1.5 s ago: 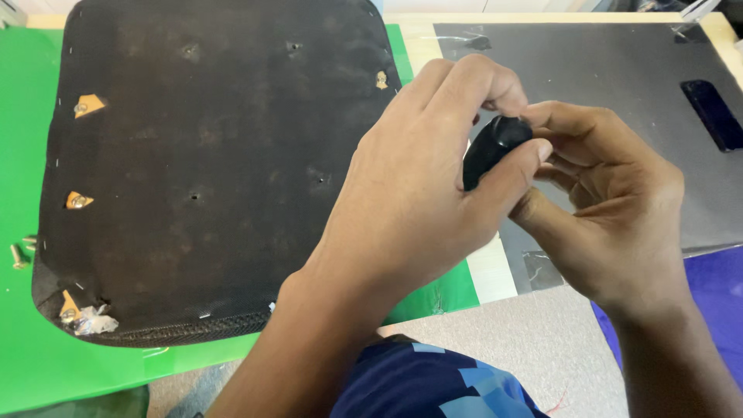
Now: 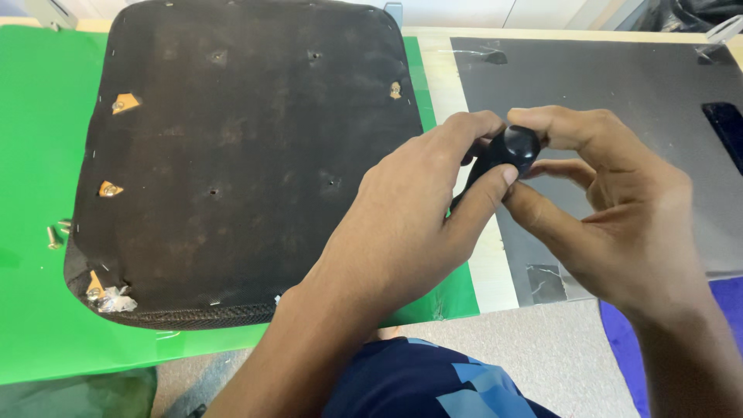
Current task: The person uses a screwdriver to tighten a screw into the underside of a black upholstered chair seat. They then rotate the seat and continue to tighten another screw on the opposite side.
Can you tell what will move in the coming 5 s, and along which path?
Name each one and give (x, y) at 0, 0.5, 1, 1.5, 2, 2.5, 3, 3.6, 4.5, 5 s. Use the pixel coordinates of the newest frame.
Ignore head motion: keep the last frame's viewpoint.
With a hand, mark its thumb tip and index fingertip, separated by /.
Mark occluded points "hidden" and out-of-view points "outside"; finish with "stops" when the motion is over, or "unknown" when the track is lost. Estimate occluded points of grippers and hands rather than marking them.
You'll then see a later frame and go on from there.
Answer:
black-handled screwdriver: (496, 160) (496, 163) (497, 171) (502, 180) (496, 186) (496, 170) (500, 168) (496, 171) (502, 173) (503, 168)
left hand: (501, 179)/(491, 127) (514, 179)/(494, 138) (534, 182)/(518, 159) (530, 204)/(505, 158) (523, 211)/(495, 170) (503, 197)/(497, 136) (510, 186)/(523, 137) (525, 197)/(494, 158) (518, 201)/(505, 146) (509, 202)/(512, 139)
right hand: (510, 194)/(519, 127) (510, 197)/(541, 128) (522, 187)/(538, 131) (527, 175)/(543, 133) (525, 173)/(529, 146) (534, 166)/(534, 130) (543, 171)/(535, 151) (523, 166)/(539, 124) (528, 174)/(534, 132) (530, 170)/(534, 132)

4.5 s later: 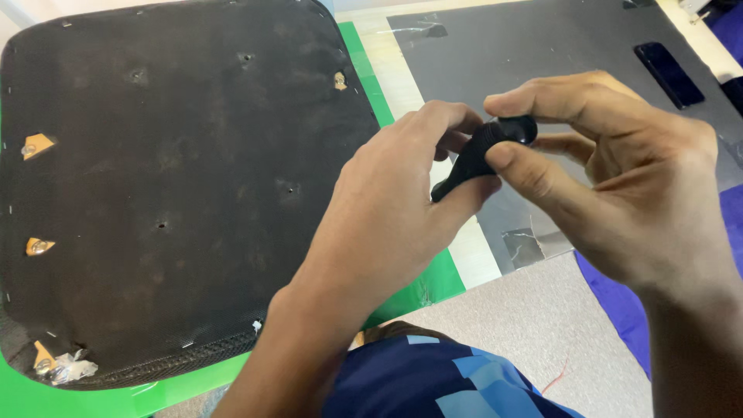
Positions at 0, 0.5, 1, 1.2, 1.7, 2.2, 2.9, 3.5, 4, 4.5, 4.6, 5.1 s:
black-handled screwdriver: (476, 154) (477, 149) (476, 149) (482, 146) (485, 149) (483, 169) (481, 167) (479, 167) (477, 171) (480, 161) (479, 169) (486, 154)
left hand: (497, 180)/(475, 125) (488, 183)/(480, 116) (494, 191)/(463, 136) (489, 167)/(484, 117) (487, 190)/(474, 120) (506, 199)/(485, 114) (497, 196)/(475, 138) (501, 201)/(467, 146) (496, 198)/(473, 150) (477, 193)/(474, 146) (490, 197)/(471, 151) (471, 188)/(467, 137)
right hand: (503, 152)/(503, 106) (505, 147)/(503, 107) (510, 138)/(515, 98) (527, 137)/(513, 95) (528, 137)/(522, 83) (510, 146)/(511, 114) (513, 146)/(522, 98) (509, 148)/(511, 105) (512, 148)/(518, 110) (516, 148)/(503, 97) (503, 155)/(500, 108) (521, 155)/(522, 89)

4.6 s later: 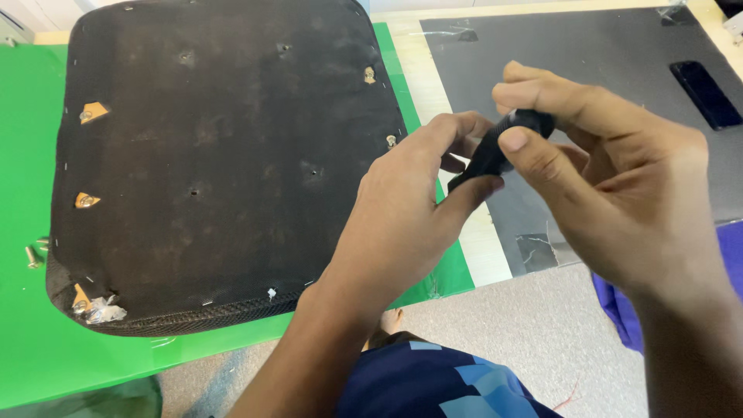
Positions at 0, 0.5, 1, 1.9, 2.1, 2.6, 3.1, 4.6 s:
black-handled screwdriver: (490, 152) (498, 139) (491, 143) (489, 141) (481, 141) (491, 136) (492, 140) (480, 143)
left hand: (499, 181)/(484, 138) (482, 173)/(481, 125) (509, 169)/(497, 110) (497, 175)/(481, 131) (495, 171)/(460, 137) (499, 165)/(483, 121) (511, 167)/(484, 116) (491, 168)/(482, 101)
right hand: (513, 137)/(513, 94) (530, 136)/(534, 74) (522, 143)/(522, 89) (525, 139)/(546, 90) (519, 145)/(538, 113) (541, 121)/(535, 89) (539, 121)/(541, 82) (508, 136)/(516, 87)

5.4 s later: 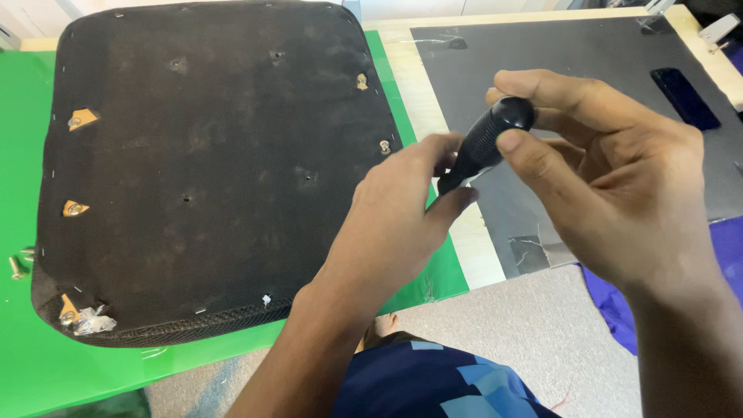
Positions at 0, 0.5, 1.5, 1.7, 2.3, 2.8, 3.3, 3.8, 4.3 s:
black-handled screwdriver: (479, 147) (481, 149) (480, 147) (481, 154) (489, 158) (492, 150) (491, 144) (499, 146) (497, 147)
left hand: (471, 199)/(464, 155) (462, 200)/(457, 165) (496, 176)/(489, 117) (506, 174)/(488, 122) (508, 183)/(482, 141) (501, 180)/(485, 135) (499, 176)/(485, 129) (500, 187)/(484, 129) (493, 192)/(477, 156)
right hand: (515, 135)/(513, 87) (512, 140)/(513, 92) (514, 138)/(514, 94) (508, 130)/(518, 97) (513, 134)/(518, 101) (529, 132)/(554, 76) (530, 135)/(529, 89) (541, 129)/(538, 84) (522, 141)/(544, 93)

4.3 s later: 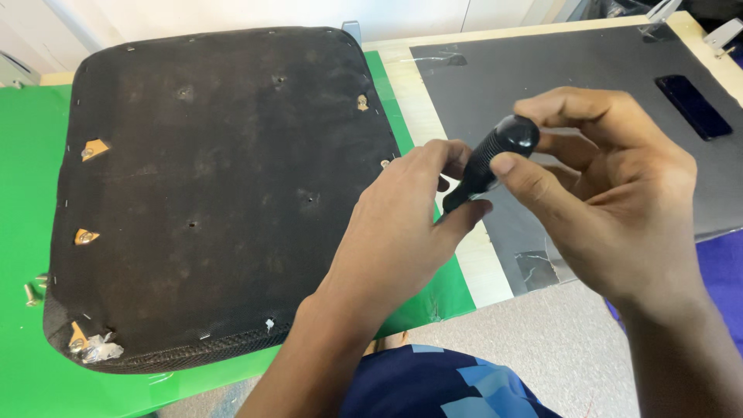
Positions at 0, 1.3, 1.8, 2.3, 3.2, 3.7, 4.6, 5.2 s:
black-handled screwdriver: (484, 164) (481, 158) (478, 160) (483, 161) (462, 164) (452, 161) (463, 172) (468, 170)
left hand: (484, 207)/(467, 172) (473, 203)/(465, 166) (484, 200)/(462, 172) (497, 196)/(482, 153) (491, 188)/(460, 138) (469, 194)/(441, 132) (478, 205)/(451, 143) (489, 200)/(458, 145)
right hand: (507, 159)/(525, 112) (505, 156)/(501, 107) (502, 169)/(502, 120) (515, 150)/(515, 93) (488, 158)/(493, 91) (520, 145)/(504, 114) (429, 252)/(430, 237) (435, 250)/(434, 242)

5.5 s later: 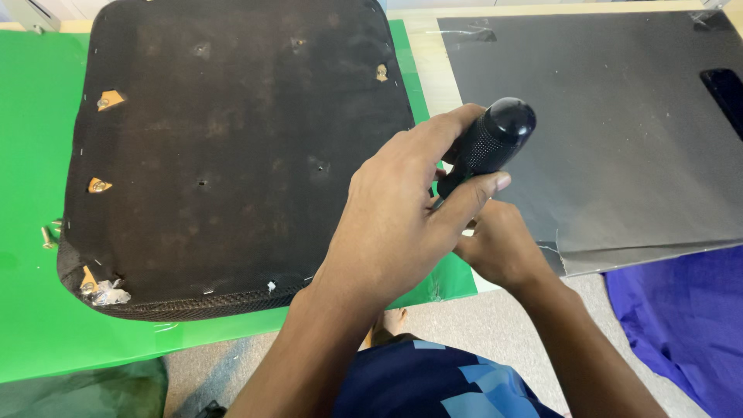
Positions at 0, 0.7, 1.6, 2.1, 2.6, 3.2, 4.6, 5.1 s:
black-handled screwdriver: (485, 147) (486, 145) (488, 145) (487, 142) (500, 145) (484, 155) (499, 151) (508, 143)
left hand: (499, 181)/(472, 116) (498, 181)/(474, 117) (502, 182)/(480, 115) (499, 178)/(480, 120) (495, 178)/(497, 120) (479, 142)/(505, 78) (495, 180)/(490, 136) (502, 171)/(494, 136)
right hand: (437, 233)/(433, 205) (447, 219)/(445, 200) (447, 211)/(444, 187) (538, 134)/(542, 97) (533, 132)/(527, 97) (511, 145)/(514, 104) (527, 142)/(521, 113) (532, 134)/(529, 93)

